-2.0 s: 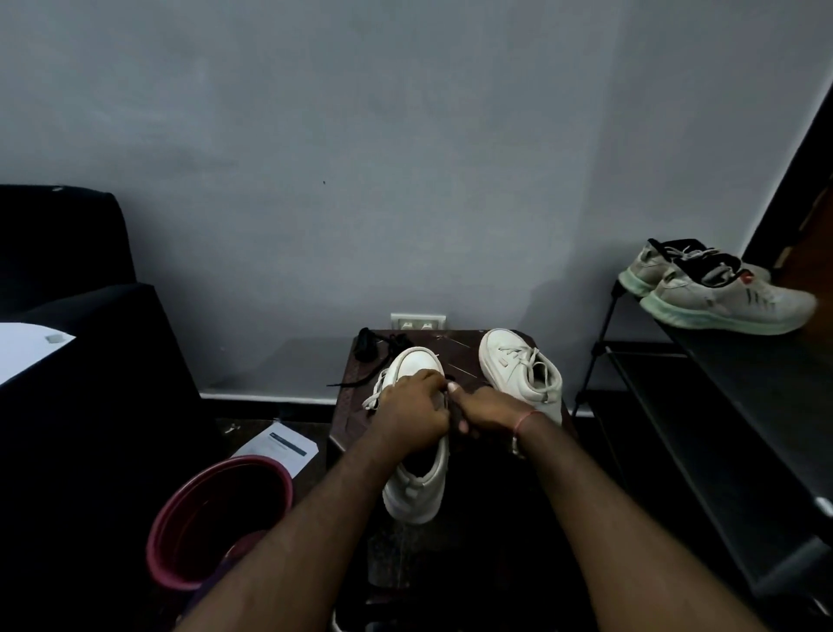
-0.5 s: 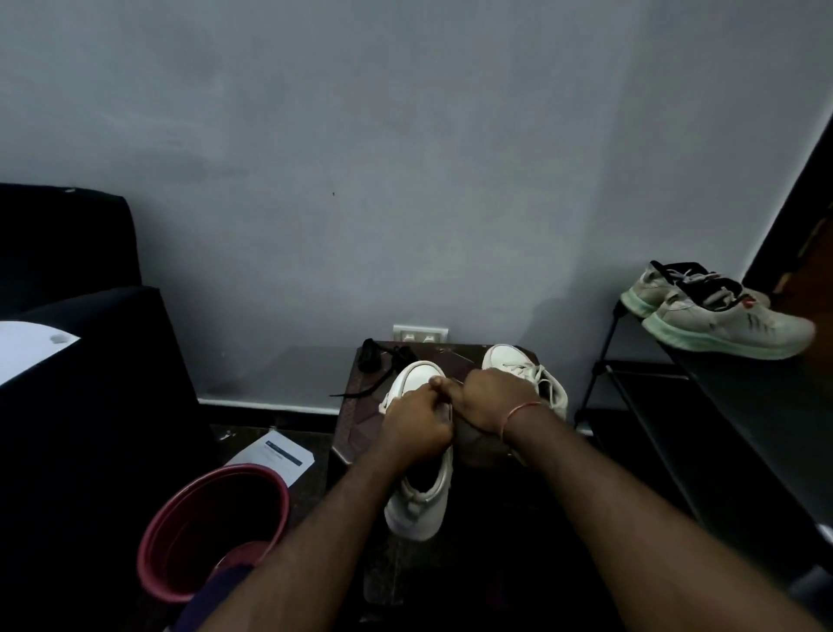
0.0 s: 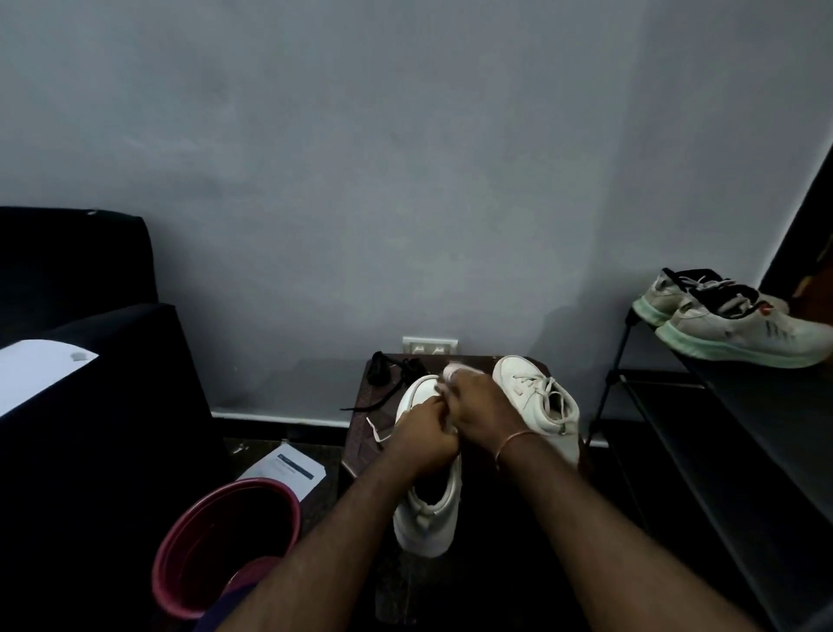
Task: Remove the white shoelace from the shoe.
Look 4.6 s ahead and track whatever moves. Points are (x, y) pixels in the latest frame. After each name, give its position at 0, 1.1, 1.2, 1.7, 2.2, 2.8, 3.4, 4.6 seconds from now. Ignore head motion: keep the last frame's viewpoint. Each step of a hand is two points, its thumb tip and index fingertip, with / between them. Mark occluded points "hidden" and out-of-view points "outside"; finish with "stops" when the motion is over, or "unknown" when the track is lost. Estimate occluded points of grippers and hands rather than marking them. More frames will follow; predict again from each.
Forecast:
white sneaker: (426, 465) (429, 464) (436, 461) (448, 459) (448, 459) (448, 459) (440, 449) (449, 429)
white shoelace: (449, 374) (477, 422) (477, 410) (492, 380) (441, 392) (376, 427) (377, 440) (367, 444)
left hand: (457, 433)/(459, 419) (460, 436)/(460, 410) (466, 427)/(463, 408) (475, 354)/(492, 393) (422, 352)/(443, 366) (355, 380)/(367, 400) (390, 415)/(383, 412) (455, 403)/(445, 382)
right hand: (438, 376)/(442, 390) (463, 429)/(475, 449) (465, 410)/(465, 434) (482, 355)/(489, 385) (455, 353)/(437, 371) (377, 434)/(372, 420) (410, 460)/(425, 410) (517, 394)/(558, 350)

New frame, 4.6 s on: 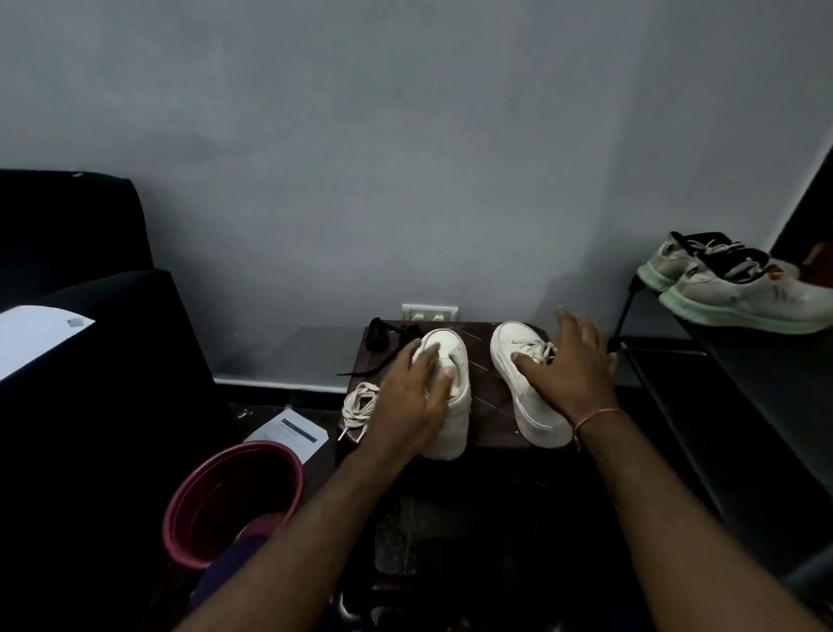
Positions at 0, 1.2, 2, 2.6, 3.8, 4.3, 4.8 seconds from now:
white sneaker: (531, 382) (536, 434) (518, 431) (523, 431) (531, 430) (526, 428) (533, 435)
white shoelace: (539, 352) (520, 391) (430, 299) (510, 385) (521, 383) (513, 389) (523, 397)
left hand: (450, 367)/(440, 347) (512, 380)/(510, 391) (439, 216)/(452, 235) (514, 392)/(511, 393) (524, 387)/(512, 386) (520, 402)/(506, 395) (516, 395)/(508, 392)
right hand: (514, 359)/(557, 315) (495, 421)/(554, 368) (475, 424)/(519, 361) (524, 392)/(517, 389) (543, 391)/(539, 376) (529, 411)/(534, 406) (548, 403)/(557, 410)

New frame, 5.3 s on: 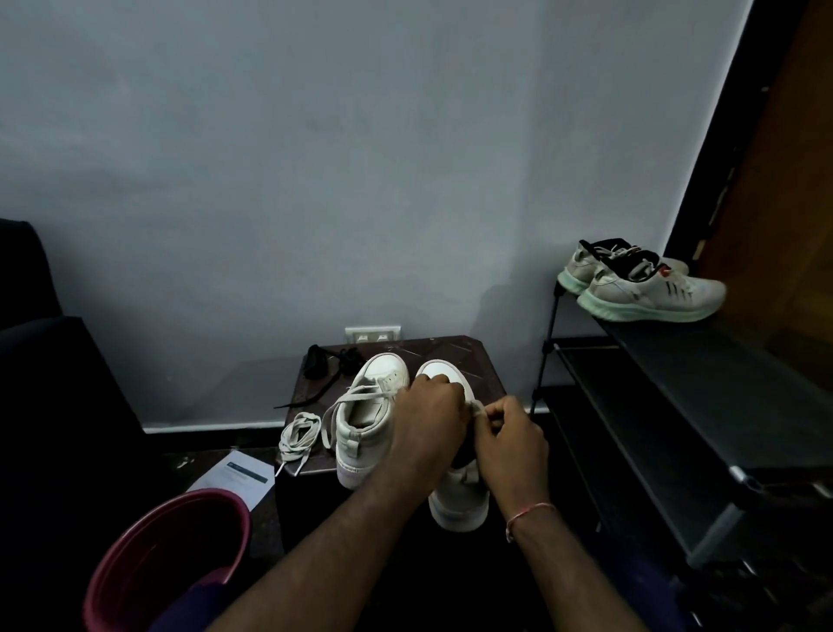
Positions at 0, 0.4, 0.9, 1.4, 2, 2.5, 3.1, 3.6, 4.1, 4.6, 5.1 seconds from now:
white shoelace: (471, 408) (466, 405) (457, 406) (460, 402) (466, 400) (466, 414) (444, 411) (456, 412) (432, 389) (432, 364) (451, 418)
left hand: (465, 391)/(456, 393) (461, 396)/(462, 379) (462, 378)/(464, 382) (462, 380)/(466, 386) (473, 381)/(472, 392) (458, 408)/(452, 402) (416, 344)/(415, 353) (453, 401)/(437, 409) (419, 353)/(410, 356) (434, 276)/(430, 268) (454, 436)/(446, 409)
right hand: (476, 407)/(484, 416) (474, 407)/(484, 415) (472, 414)/(484, 420) (473, 414)/(485, 421) (467, 410)/(484, 421) (470, 412)/(483, 422) (471, 419)/(484, 425) (469, 419)/(484, 425) (471, 415)/(482, 423) (468, 410)/(482, 424) (468, 430)/(472, 427)

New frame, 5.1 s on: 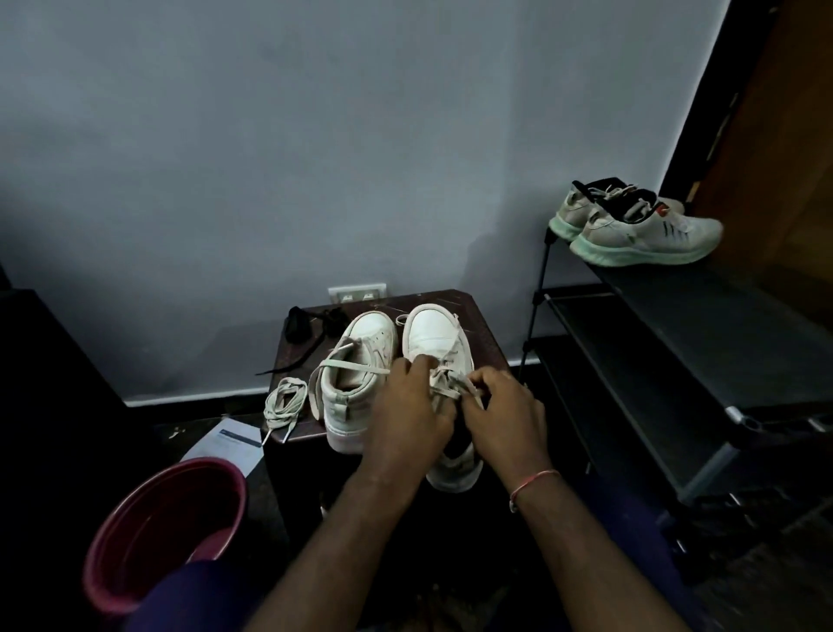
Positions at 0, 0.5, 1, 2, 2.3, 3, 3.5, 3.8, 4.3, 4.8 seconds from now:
white shoelace: (442, 375) (449, 363) (449, 365) (448, 362) (445, 359) (452, 351) (439, 356) (437, 360) (453, 343) (465, 342)
left hand: (446, 393)/(437, 366) (435, 360)/(433, 364) (449, 380)/(439, 353) (432, 370)/(440, 358) (428, 363)/(438, 359) (433, 360)/(435, 361) (440, 367)/(442, 359) (438, 366)/(438, 361) (440, 362)/(439, 359) (444, 359)/(442, 356)
right hand: (461, 386)/(465, 383) (460, 371)/(472, 384) (458, 369)/(472, 382) (456, 365)/(466, 376) (453, 366)/(462, 358) (478, 345)/(469, 343) (448, 358)/(446, 354) (442, 359)/(439, 354) (475, 310)/(470, 314) (506, 294)/(502, 313)

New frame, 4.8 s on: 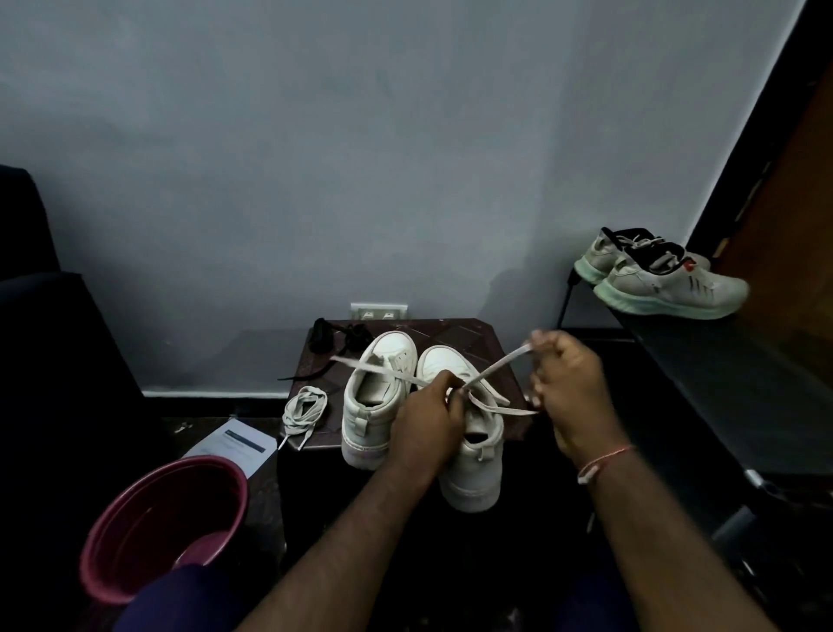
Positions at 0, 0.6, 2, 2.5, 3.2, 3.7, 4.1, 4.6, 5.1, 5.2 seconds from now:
white sneaker: (462, 426) (460, 428) (461, 426) (462, 427) (461, 434) (461, 439) stops
white shoelace: (489, 373) (472, 394) (471, 405) (500, 375) (463, 418) (465, 414) (459, 395) (446, 385) (479, 408) (480, 409)
left hand: (466, 387)/(464, 384) (459, 390)/(461, 388) (467, 401)/(468, 397) (463, 409)/(462, 396) (461, 432)/(454, 414) (460, 429)/(459, 413) (462, 376)/(450, 341) (394, 356)/(387, 337) (465, 403)/(469, 402) (467, 404)/(471, 404)
right hand: (534, 331)/(529, 349) (471, 396)/(469, 376) (467, 376)/(489, 402) (482, 286)/(473, 299) (471, 439)/(468, 414) (485, 422)/(478, 398) (467, 426)/(465, 362) (476, 423)/(486, 413) (481, 431)/(488, 426) (480, 430)/(488, 425)

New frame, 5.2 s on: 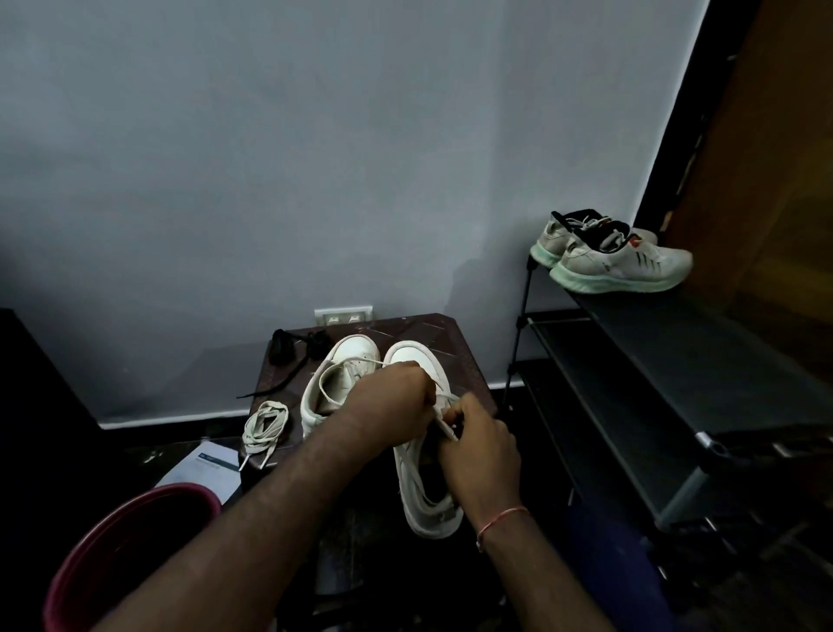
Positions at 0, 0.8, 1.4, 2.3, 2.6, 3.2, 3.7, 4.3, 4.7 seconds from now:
white shoelace: (440, 404) (438, 408) (422, 399) (435, 385) (457, 373) (469, 378) (470, 379) (477, 426) (430, 404)
left hand: (426, 401)/(432, 400) (430, 390)/(436, 396) (423, 430)/(418, 412) (428, 405)/(417, 409) (436, 415)/(422, 404) (428, 414)/(422, 399) (428, 413)/(424, 399) (428, 414)/(422, 399) (423, 414)/(415, 398)
right hand: (440, 425)/(447, 420) (446, 424)/(449, 417) (431, 403)/(433, 415) (438, 396)/(440, 416) (481, 349)/(475, 361) (508, 339)/(501, 346) (506, 341)/(495, 346) (527, 332)/(520, 340) (436, 422)/(455, 375)

